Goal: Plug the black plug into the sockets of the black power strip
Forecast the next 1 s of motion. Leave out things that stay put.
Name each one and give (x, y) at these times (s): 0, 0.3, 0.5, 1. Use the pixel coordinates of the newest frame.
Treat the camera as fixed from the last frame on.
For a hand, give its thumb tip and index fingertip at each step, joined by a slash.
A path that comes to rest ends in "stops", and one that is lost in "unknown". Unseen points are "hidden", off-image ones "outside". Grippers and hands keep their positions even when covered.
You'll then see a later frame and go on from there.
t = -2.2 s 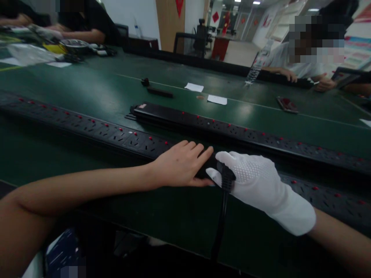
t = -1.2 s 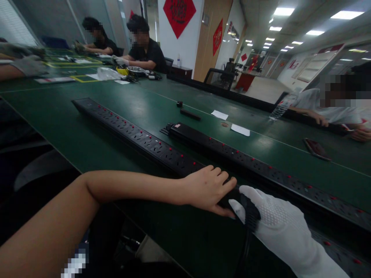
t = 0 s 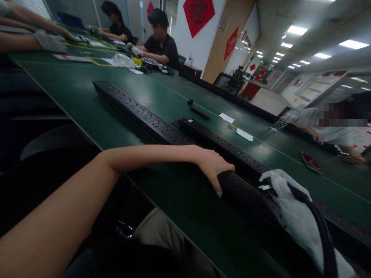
black plug with cord: (284, 188) (245, 180) (234, 184) (240, 184)
long black power strip: (227, 182) (225, 177) (221, 173) (224, 174)
right hand: (270, 173)/(264, 184) (233, 171)/(237, 176) (228, 176)/(236, 180) (226, 182)/(231, 172)

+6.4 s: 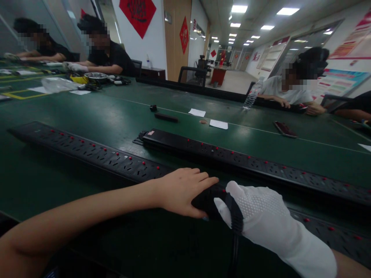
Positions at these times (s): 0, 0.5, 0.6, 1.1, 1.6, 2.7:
black plug with cord: (234, 212) (234, 211) (235, 208) (233, 188) (205, 195) (206, 199)
long black power strip: (203, 198) (204, 197) (204, 197) (204, 196) (197, 193) (199, 193)
left hand: (209, 217)/(220, 179) (209, 217)/(221, 178) (208, 217)/(220, 178) (208, 218)/(211, 176) (206, 217)/(205, 175) (205, 215)/(208, 178)
right hand: (221, 196)/(231, 195) (221, 198)/(229, 192) (222, 198)/(229, 192) (216, 185)/(223, 185) (202, 185)/(207, 177) (200, 199)/(202, 183)

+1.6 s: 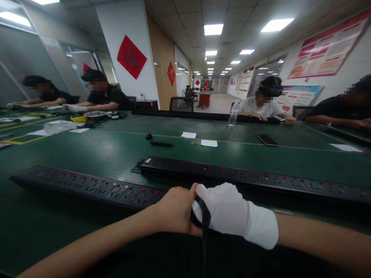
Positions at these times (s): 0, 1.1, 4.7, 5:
black plug with cord: (201, 212) (204, 216) (207, 216) (208, 218)
left hand: (206, 235)/(201, 193) (205, 233)/(204, 196) (194, 156)/(208, 141) (208, 207)/(214, 187)
right hand: (198, 202)/(201, 194) (198, 217)/(199, 201) (197, 211)/(204, 200) (198, 215)/(200, 199)

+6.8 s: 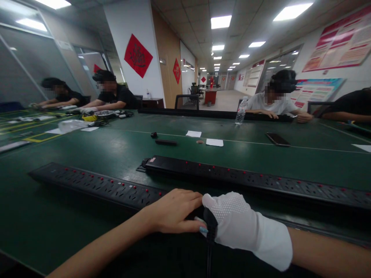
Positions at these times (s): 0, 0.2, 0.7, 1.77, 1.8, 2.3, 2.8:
black plug with cord: (210, 223) (211, 220) (210, 224) (210, 223) (209, 223) (219, 183) (197, 199)
long black power strip: (200, 215) (200, 213) (200, 215) (197, 212) (197, 213) (198, 212) (192, 208)
left hand: (208, 228)/(205, 208) (208, 229)/(203, 210) (207, 229)/(205, 208) (195, 238)/(209, 201) (193, 238)/(209, 199) (191, 238)/(200, 198) (178, 236)/(201, 190)
right hand: (202, 220)/(209, 207) (201, 222)/(206, 206) (201, 222)/(206, 207) (200, 214)/(203, 204) (201, 213)/(203, 205) (208, 189)/(204, 186) (186, 195)/(192, 192)

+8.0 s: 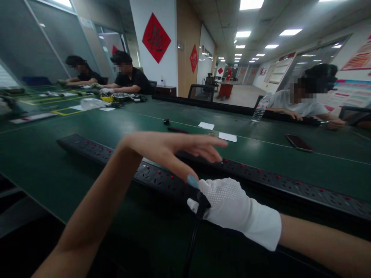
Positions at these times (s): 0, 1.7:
left hand: (190, 178)/(221, 138) (189, 215)/(211, 191)

